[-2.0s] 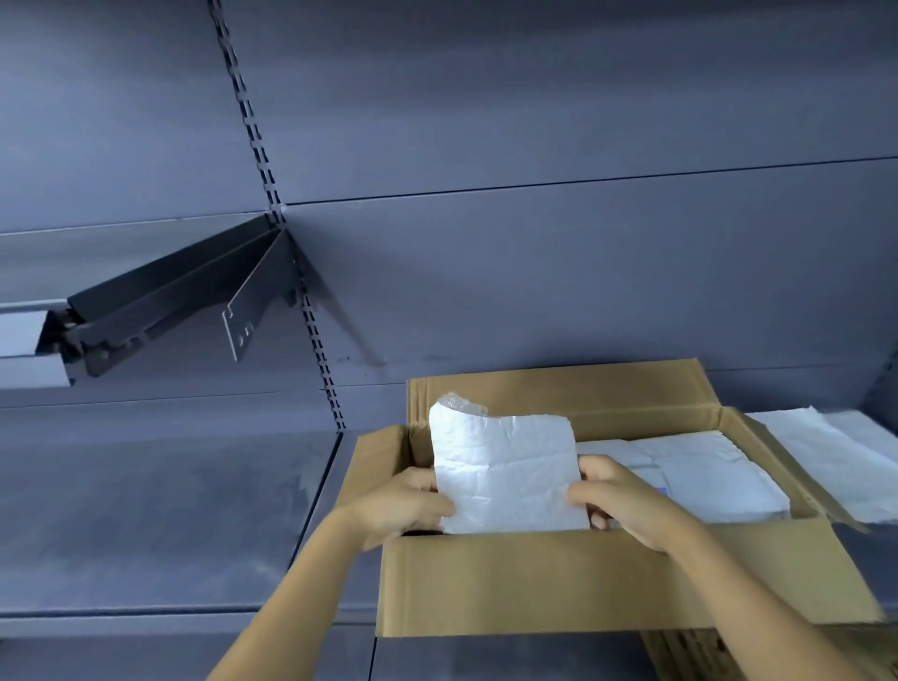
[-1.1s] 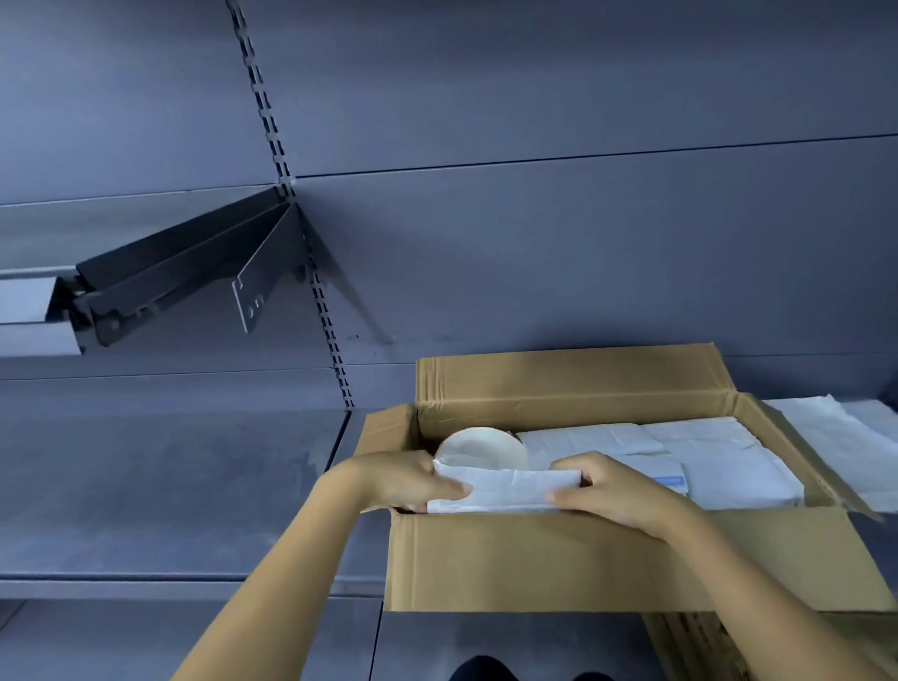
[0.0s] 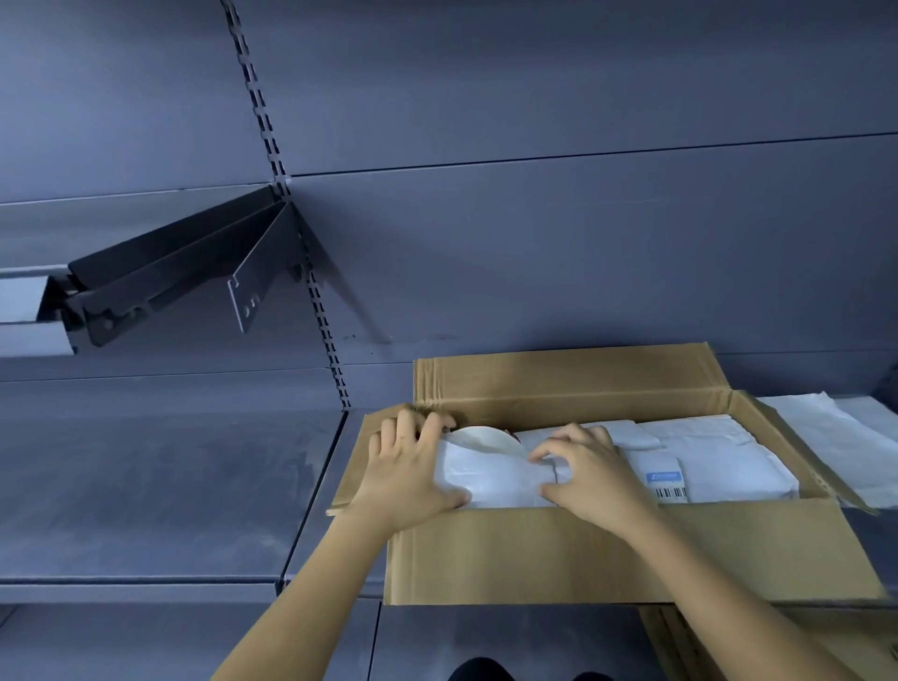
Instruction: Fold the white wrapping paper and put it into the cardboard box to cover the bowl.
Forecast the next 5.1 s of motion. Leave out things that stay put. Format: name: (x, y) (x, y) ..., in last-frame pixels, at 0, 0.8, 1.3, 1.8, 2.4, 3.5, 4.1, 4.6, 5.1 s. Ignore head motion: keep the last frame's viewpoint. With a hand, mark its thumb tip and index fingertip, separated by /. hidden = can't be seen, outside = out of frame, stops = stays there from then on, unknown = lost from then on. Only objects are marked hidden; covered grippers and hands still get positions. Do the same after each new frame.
white foam wrapping sheet: (835, 444) (835, 444) (835, 444) (835, 444) (835, 444) (835, 444) (835, 444) (835, 442) (822, 371)
left hand: (468, 487)/(451, 423) (491, 491)/(503, 478) (495, 499)/(503, 489) (478, 484)/(481, 462) (424, 480)/(436, 462) (845, 560)/(859, 483) (856, 530)/(838, 489) (851, 526)/(837, 489) (865, 499)/(847, 450)
right hand: (535, 479)/(523, 449) (539, 465)/(525, 474) (534, 471)/(522, 474) (529, 473)/(516, 482) (528, 473)/(513, 478) (862, 511)/(834, 478) (823, 500)/(807, 490) (843, 505)/(832, 478) (852, 415)/(860, 405)

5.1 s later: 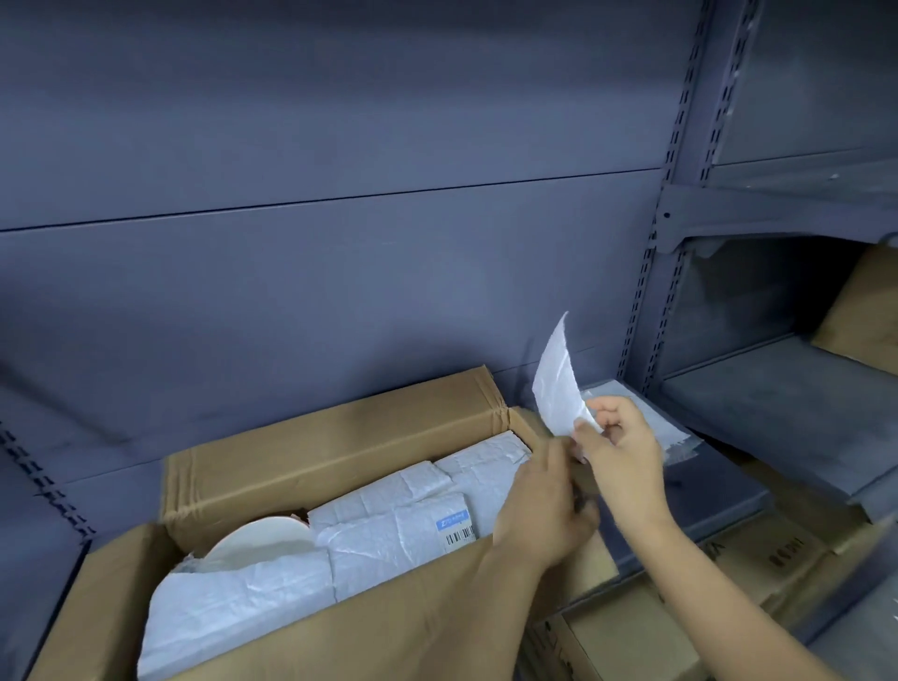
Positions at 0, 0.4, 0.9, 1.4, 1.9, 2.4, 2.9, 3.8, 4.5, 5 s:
white foam wrapping sheet: (560, 382) (400, 445) (247, 489) (255, 486) (263, 490) (269, 495) (274, 506) (277, 510) (276, 519) (288, 534)
left hand: (600, 495)/(584, 452) (348, 460)/(372, 444) (188, 497)/(203, 488) (160, 508)/(179, 500) (167, 508)/(180, 505) (160, 522)/(185, 509) (176, 529)/(184, 518) (206, 571)/(235, 536) (221, 546)/(244, 512) (240, 540)/(274, 517)
right hand: (579, 422)/(580, 414) (383, 465)/(401, 425) (315, 467)/(296, 473) (322, 471)/(310, 472) (333, 468)/(316, 472) (331, 476)/(323, 478) (333, 487)/(320, 492) (314, 493)/(284, 482) (293, 519)/(275, 506) (301, 525)/(273, 522)

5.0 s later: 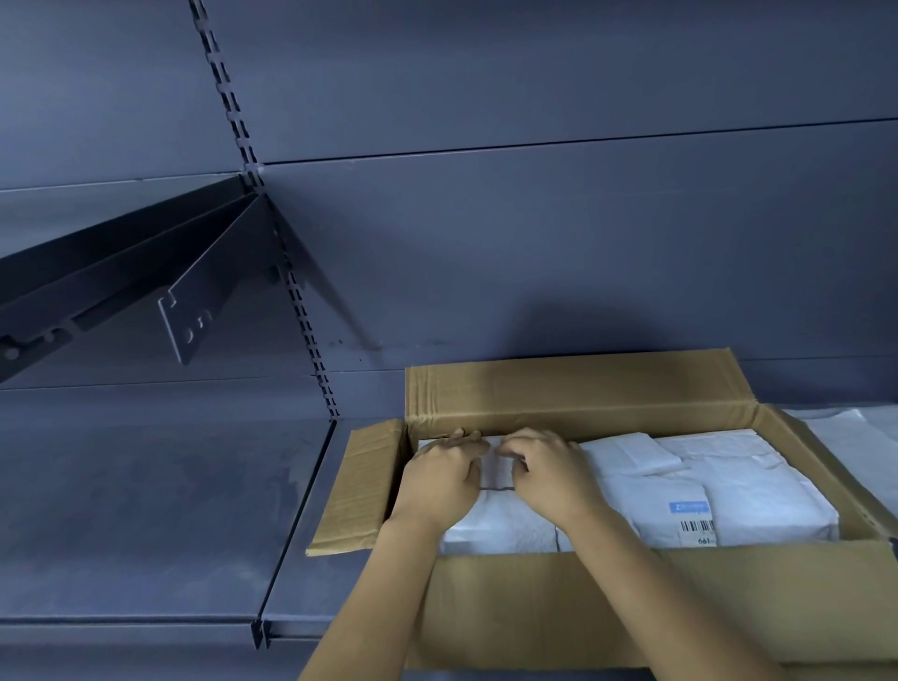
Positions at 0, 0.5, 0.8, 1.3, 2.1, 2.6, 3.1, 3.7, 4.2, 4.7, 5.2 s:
white foam wrapping sheet: (495, 463) (498, 463) (497, 464) (500, 457) (458, 455) stops
white foam wrapping sheet: (859, 449) (859, 449) (859, 449) (859, 449) (859, 449) (859, 449) (859, 449) (856, 461) (853, 457) (847, 335) (611, 391)
left hand: (467, 456)/(491, 445) (485, 468)/(491, 424) (486, 468)/(489, 426) (490, 454)/(491, 440) (614, 466)/(626, 452) (877, 539)/(859, 480) outside/(855, 495) outside/(853, 497) outside/(854, 497) (886, 512)/(848, 485) (557, 428)/(545, 394)
right hand: (519, 460)/(491, 449) (512, 461)/(499, 429) (510, 462)/(499, 435) (526, 437)/(509, 430) (720, 473)/(695, 459) (866, 509)/(837, 495) outside/(878, 507) (864, 540)/(840, 522) (882, 540)/(874, 512) outside (655, 423)/(672, 430)

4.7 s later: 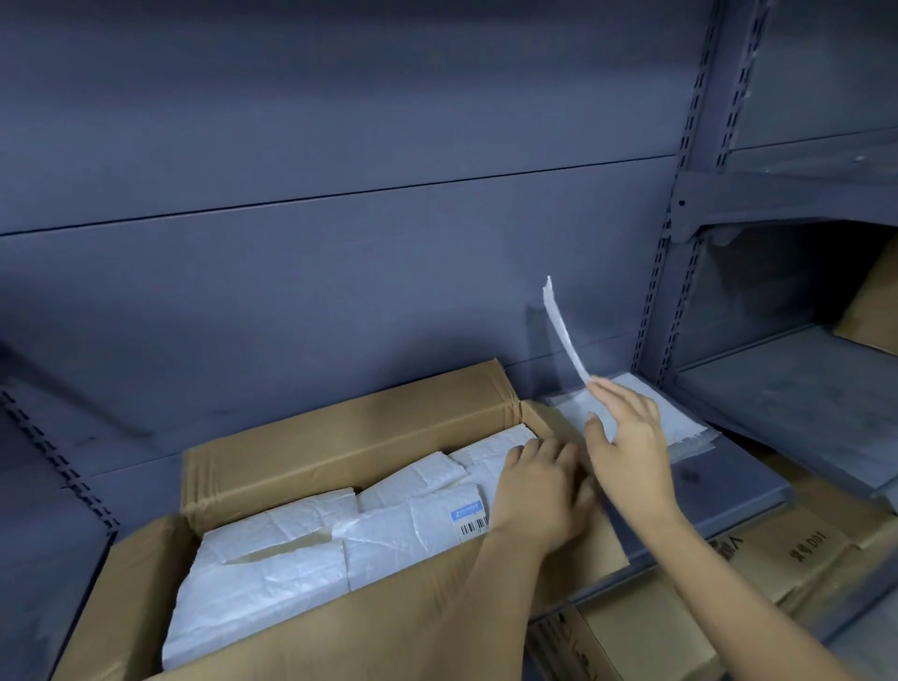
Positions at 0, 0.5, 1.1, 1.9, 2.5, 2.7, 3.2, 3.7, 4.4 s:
white foam wrapping sheet: (565, 333) (381, 430) (242, 534) (236, 542) (254, 539) (268, 555) (254, 541) (237, 535) (224, 540)
left hand: (590, 472)/(574, 455) (323, 480)/(312, 448) (159, 538)/(153, 492) (188, 509)/(189, 503) (210, 513)/(181, 516) (217, 508)/(197, 500) (247, 522)/(219, 528) (226, 526)/(213, 534) (221, 533)/(196, 546)
right hand: (592, 414)/(589, 378) (400, 453)/(406, 458) (283, 521)/(289, 534) (254, 538)/(246, 547) (269, 523)/(258, 515) (280, 522)/(251, 533) (263, 535)/(258, 546) (239, 531)/(250, 544) (226, 579)/(228, 564)

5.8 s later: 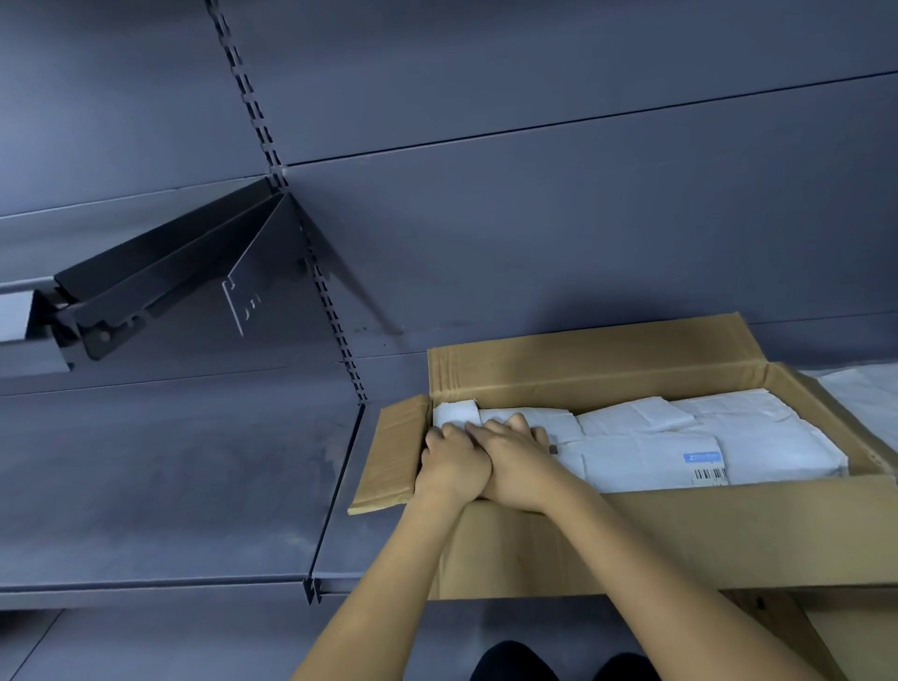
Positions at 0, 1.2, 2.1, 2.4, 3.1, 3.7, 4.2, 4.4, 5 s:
white foam wrapping sheet: (456, 418) (454, 464) (463, 447) stops
white foam wrapping sheet: (867, 399) (867, 399) (867, 399) (867, 399) (867, 399) outside (877, 384) (886, 361) (852, 347)
left hand: (474, 443)/(454, 432) (464, 475)/(472, 409) (558, 444)/(551, 418) (772, 514)/(774, 452) outside/(881, 461) (888, 425)/(792, 340) (761, 367)/(780, 365) (758, 371)/(736, 335) (839, 348)/outside
right hand: (455, 470)/(453, 428) (465, 475)/(452, 456) (560, 452)/(552, 444) (799, 476)/(801, 460) (876, 476)/(860, 472) (870, 360)/(878, 314) (883, 360)/outside outside (874, 344)/(853, 352)

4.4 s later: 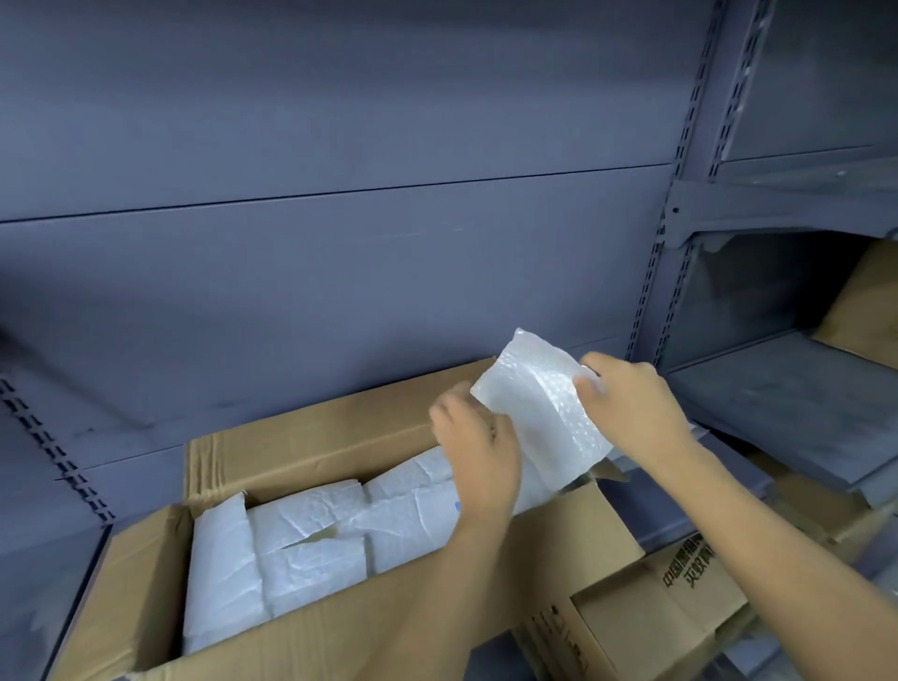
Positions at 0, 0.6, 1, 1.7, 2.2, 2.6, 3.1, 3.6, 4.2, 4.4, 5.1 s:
white foam wrapping sheet: (544, 409) (534, 398) (528, 400) (530, 409) (558, 437) (561, 452) (562, 450) (559, 455) (557, 451) (559, 458) (519, 455)
left hand: (493, 416)/(476, 386) (548, 385)/(601, 391) (548, 396)/(583, 400) (556, 391)/(595, 410) (549, 387)/(567, 404) (525, 365)/(553, 400) (516, 367)/(531, 402) (522, 375)/(533, 405) (515, 364)/(536, 375) (530, 376)/(548, 395) (504, 443)/(514, 427)
right hand: (592, 380)/(603, 394) (563, 381)/(556, 387) (556, 389)/(558, 408) (578, 424)/(558, 425) (592, 432)/(573, 431) (580, 431)/(564, 438) (595, 438)/(565, 428) (586, 443)/(554, 421) (584, 444)/(560, 420) (578, 444)/(557, 420) (553, 468)/(532, 457)

